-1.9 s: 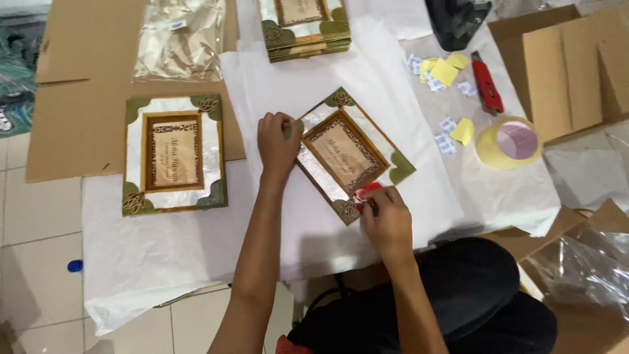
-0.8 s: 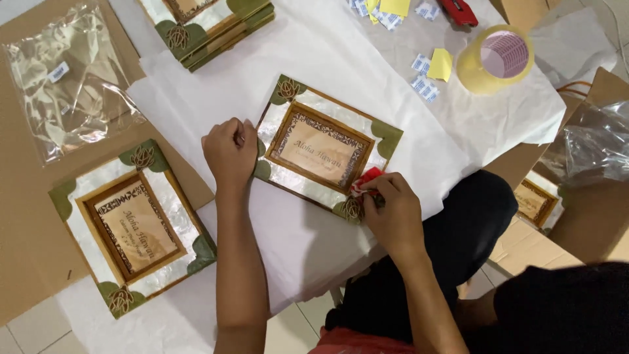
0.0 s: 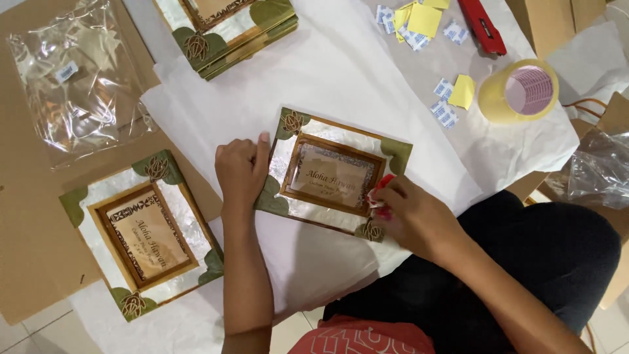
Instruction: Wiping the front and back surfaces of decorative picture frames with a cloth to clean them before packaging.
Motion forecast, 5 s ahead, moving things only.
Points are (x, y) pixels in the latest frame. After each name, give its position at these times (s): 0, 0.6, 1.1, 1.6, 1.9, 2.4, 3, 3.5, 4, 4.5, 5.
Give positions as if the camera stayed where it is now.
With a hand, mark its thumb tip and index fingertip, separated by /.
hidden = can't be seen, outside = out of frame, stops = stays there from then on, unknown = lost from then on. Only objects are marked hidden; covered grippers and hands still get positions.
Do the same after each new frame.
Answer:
small red patterned cloth: (381, 195) (382, 189) (398, 157) (390, 171) (401, 139) (406, 157) (395, 156) (394, 167) (397, 146) (395, 163) (438, 161)
left hand: (262, 136)/(261, 168) (280, 140)/(278, 111) (283, 141)/(287, 116) (284, 141)/(287, 117) (284, 142)/(287, 118) (284, 143)/(288, 118) (284, 142)/(288, 117) (284, 143)/(288, 119) (282, 144)/(287, 119) (298, 146)/(288, 118) (295, 141)/(281, 116)
right hand: (384, 214)/(376, 199) (379, 219)/(374, 205) (397, 173)/(390, 172) (389, 184)/(384, 186) (402, 155)/(395, 147) (401, 179)/(392, 168) (403, 157)/(402, 144) (395, 181)/(393, 177) (395, 160)/(393, 154) (393, 173)/(389, 168) (443, 172)/(438, 162)

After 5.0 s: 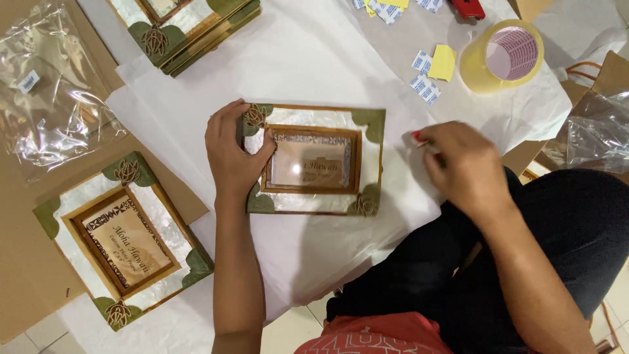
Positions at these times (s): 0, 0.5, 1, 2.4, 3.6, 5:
white and green picture frame: (313, 159) (310, 149) (318, 145) stops
small red patterned cloth: (420, 138) (375, 156) (385, 148) (376, 154) (404, 137) (381, 161)
right hand: (426, 150)/(419, 139) (379, 167)/(370, 165) (387, 155)/(389, 142) (395, 148)/(384, 150) (420, 137)/(403, 132) (389, 164)/(380, 158)

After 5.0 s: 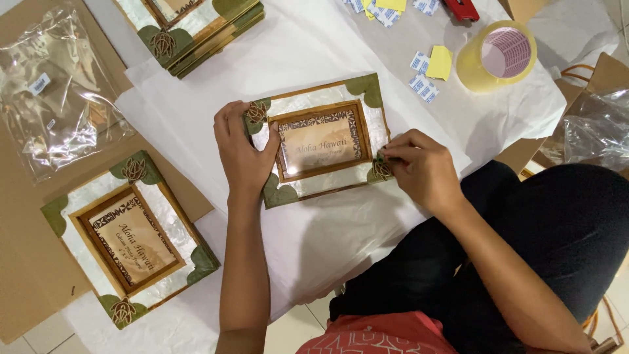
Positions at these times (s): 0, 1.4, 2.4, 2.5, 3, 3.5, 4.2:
right hand: (392, 160)/(383, 154) (388, 153)/(384, 149) (397, 144)/(392, 139) (393, 149)/(388, 146) (389, 153)/(383, 149) (389, 149)/(387, 146) (384, 150)/(378, 146)

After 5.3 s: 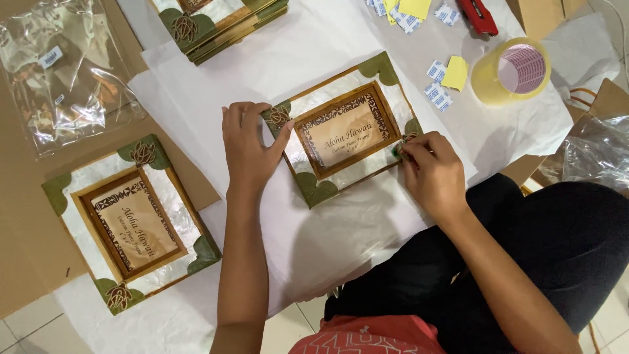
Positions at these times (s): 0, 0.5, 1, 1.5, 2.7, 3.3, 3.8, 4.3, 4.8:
small red patterned cloth: (400, 149) (388, 165) (386, 160) (389, 154) (366, 171) (362, 168) (340, 183) (327, 202) (326, 195)
left hand: (291, 123)/(268, 108) (295, 125)/(271, 112) (295, 126)/(270, 117) (297, 128)/(273, 120) (299, 127)/(274, 119) (299, 127)/(276, 118) (297, 127)/(279, 116) stops
right hand: (406, 152)/(404, 150) (390, 169)/(390, 162) (391, 165)/(389, 160) (401, 159)/(396, 154) (369, 175)/(365, 166) (370, 170)/(364, 168) (347, 185)/(344, 182) (340, 204)/(328, 196) (333, 190)/(325, 177)

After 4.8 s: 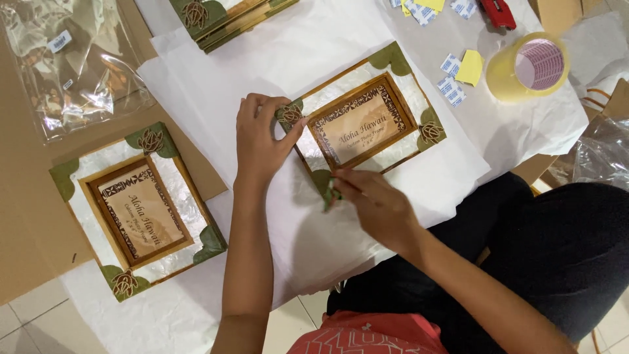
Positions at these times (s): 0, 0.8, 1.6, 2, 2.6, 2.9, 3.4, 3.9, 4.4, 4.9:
small red patterned cloth: (333, 191) (288, 142) (286, 134) (296, 122) (338, 90) (352, 75) (360, 68) (365, 61) (319, 90) (282, 123)
left hand: (305, 120)/(288, 105) (279, 112)/(283, 104) (286, 115)/(284, 109) (281, 117)/(283, 109) (298, 134)/(282, 110) (298, 136)/(282, 110) (301, 137)/(282, 111) (299, 134)/(281, 111) (298, 135)/(281, 108) (293, 139)/(273, 84)
right hand: (340, 185)/(332, 172) (283, 171)/(285, 138) (279, 168)/(292, 128) (294, 150)/(304, 107) (322, 105)/(339, 76) (343, 91)/(367, 59) (347, 76)/(376, 48) (359, 66)/(385, 47) (311, 100)/(331, 74) (276, 138)/(276, 106)

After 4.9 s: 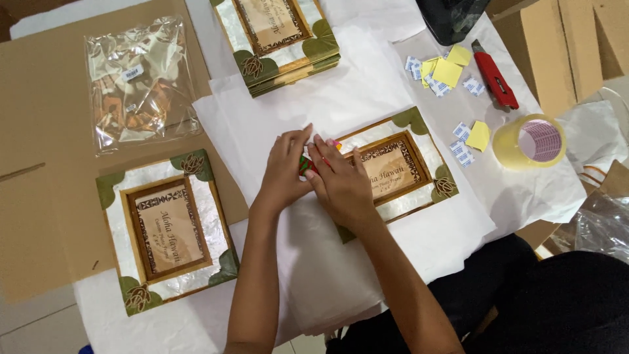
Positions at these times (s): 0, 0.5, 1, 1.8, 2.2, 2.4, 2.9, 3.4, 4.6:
white and green picture frame: (379, 174) (382, 175) (380, 174) (382, 172) (384, 173) (382, 173) (383, 172) (383, 172) (369, 183)
small red patterned cloth: (313, 161) (315, 164) (319, 181) (323, 183) (323, 185) (324, 193) (329, 204) (335, 206) (355, 210)
left hand: (320, 176)/(311, 127) (304, 180)/(316, 134) (303, 159)/(317, 142) (309, 154)/(323, 147) (310, 154)/(323, 149) (309, 155)/(323, 147) (311, 156)/(321, 149) (318, 159)/(323, 151) (333, 173)/(322, 151)
right hand: (307, 174)/(310, 146) (311, 183)/(313, 156) (312, 208)/(320, 175) (312, 209)/(325, 175) (308, 216)/(319, 178) (315, 221)/(326, 185) (323, 228)/(332, 196) (331, 228)/(333, 203) (360, 205)/(362, 207)

